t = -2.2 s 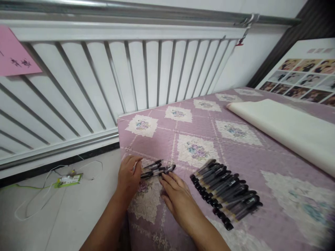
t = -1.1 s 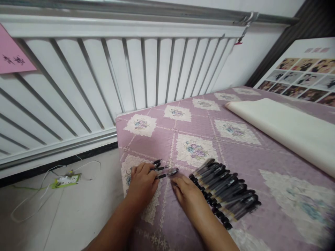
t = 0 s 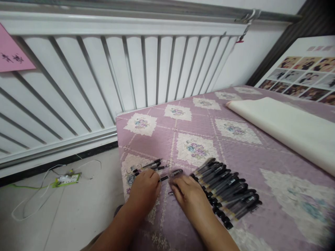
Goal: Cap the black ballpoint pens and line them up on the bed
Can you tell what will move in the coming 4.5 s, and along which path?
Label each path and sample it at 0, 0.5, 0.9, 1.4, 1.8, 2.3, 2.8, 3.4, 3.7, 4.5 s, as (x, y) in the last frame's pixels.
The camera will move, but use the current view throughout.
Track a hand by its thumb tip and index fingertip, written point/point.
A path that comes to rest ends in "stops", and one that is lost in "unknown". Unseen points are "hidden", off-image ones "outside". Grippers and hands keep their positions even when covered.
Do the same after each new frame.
black ballpoint pen: (163, 178) (158, 171) (165, 175) (169, 183) (170, 184) (171, 185) stops
small metal pen tip: (171, 193) (175, 184) (179, 177) (183, 178) (181, 180) (178, 183) (179, 185) (179, 185) (179, 185) hidden
left hand: (158, 181)/(158, 183) (156, 176)/(157, 177) (163, 179)/(167, 180) (167, 186)/(171, 190) (167, 188)/(171, 191) (167, 188)/(171, 190) (167, 190)/(170, 192) (168, 189)/(171, 189) stops
right hand: (174, 185)/(172, 186) (171, 193)/(167, 193) (184, 179)/(178, 177) (186, 176)/(185, 174) (181, 178)/(180, 176) (179, 183)/(176, 179) (179, 186)/(175, 181) (178, 184)/(179, 191) (177, 186)/(174, 185) (178, 184)/(175, 183)

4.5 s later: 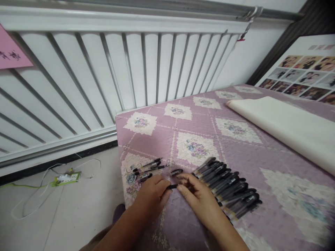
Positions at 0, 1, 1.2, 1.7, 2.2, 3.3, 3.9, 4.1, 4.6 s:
black ballpoint pen: (172, 187) (175, 181) (174, 178) (166, 167) (165, 176) (167, 179) (169, 183) stops
clear and black pen cap: (177, 172) (177, 172) (177, 172) (175, 178) (173, 184) (196, 179) (186, 184) stops
small metal pen tip: hidden hidden (188, 175) (177, 161) (178, 173) (180, 179) hidden hidden hidden
left hand: (168, 189)/(172, 188) (165, 183)/(167, 184) (163, 182)/(165, 182) (159, 175)/(160, 174) (161, 177)/(160, 180) (162, 179)/(157, 181) (166, 182)/(160, 185) (167, 183)/(164, 184) (167, 183)/(167, 181)
right hand: (178, 184)/(176, 183) (186, 177)/(183, 177) (190, 175)/(184, 172) (177, 182)/(172, 169) (174, 187)/(169, 182) (192, 178)/(191, 174) (180, 186)/(178, 182) stops

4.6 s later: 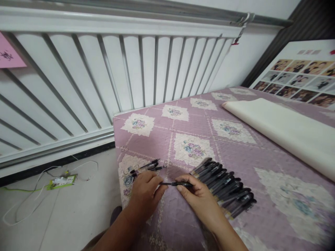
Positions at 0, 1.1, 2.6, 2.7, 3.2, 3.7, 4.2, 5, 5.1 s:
black ballpoint pen: (167, 183) (161, 178) (170, 188) stops
clear and black pen cap: (182, 183) (179, 183) (172, 191) stops
left hand: (164, 184)/(164, 182) (158, 180)/(160, 179) (167, 190)/(168, 190) (167, 191)/(169, 191) (165, 188)/(166, 189) stops
right hand: (178, 185)/(175, 181) (177, 183)/(175, 181) (176, 184)/(177, 191) (176, 183)/(180, 194) (178, 182)/(179, 192) (176, 185)/(175, 187) stops

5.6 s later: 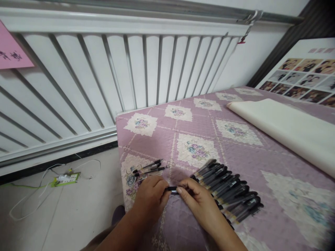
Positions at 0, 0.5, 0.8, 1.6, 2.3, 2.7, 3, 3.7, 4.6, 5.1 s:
black ballpoint pen: (172, 188) (172, 188) (173, 188) (164, 176) (166, 177) (170, 183) (173, 186) (173, 187) (164, 178) (164, 178)
clear and black pen cap: (175, 192) (175, 192) (175, 192) (171, 191) (174, 190) (174, 190) (174, 190) (174, 190) (173, 189) (184, 179)
left hand: (166, 189)/(169, 189) (166, 189)/(169, 189) (167, 189)/(169, 187) (159, 178)/(162, 176) (161, 181)/(165, 177) (165, 185)/(168, 181) (166, 187)/(170, 184) (166, 188)/(170, 185) (160, 180)/(164, 177) (160, 180)/(164, 176)
right hand: (178, 187)/(177, 191) (177, 187)/(176, 188) (180, 185)/(181, 192) (178, 189)/(175, 186) (177, 193)/(175, 193) (179, 184)/(177, 185) (181, 183)/(181, 190) (179, 185)/(178, 190) (177, 192)/(173, 186) (187, 180)/(185, 178)

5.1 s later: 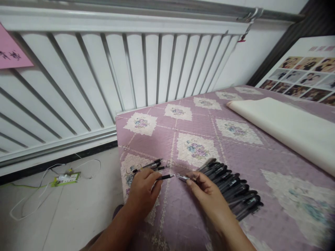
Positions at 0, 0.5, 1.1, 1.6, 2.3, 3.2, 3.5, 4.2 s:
black ballpoint pen: (164, 177) (166, 181) (168, 183) (173, 183) (180, 187) hidden hidden (298, 242)
clear and black pen cap: (184, 178) (185, 180) (180, 182) (184, 182) (187, 183) hidden hidden (309, 238)
left hand: (160, 179)/(163, 176) (162, 182)/(165, 179) (165, 185)/(168, 181) (169, 184)/(173, 181) (169, 185)/(174, 178) (224, 185)/(222, 183) (182, 181)/(184, 177) (149, 188)/(151, 183)
right hand: (186, 179)/(184, 177) (187, 179)/(185, 175) (181, 182)/(180, 178) (184, 182)/(182, 178) (214, 184)/(209, 175) (275, 188)/(260, 181) (257, 188)/(242, 180) (200, 198)/(192, 192)

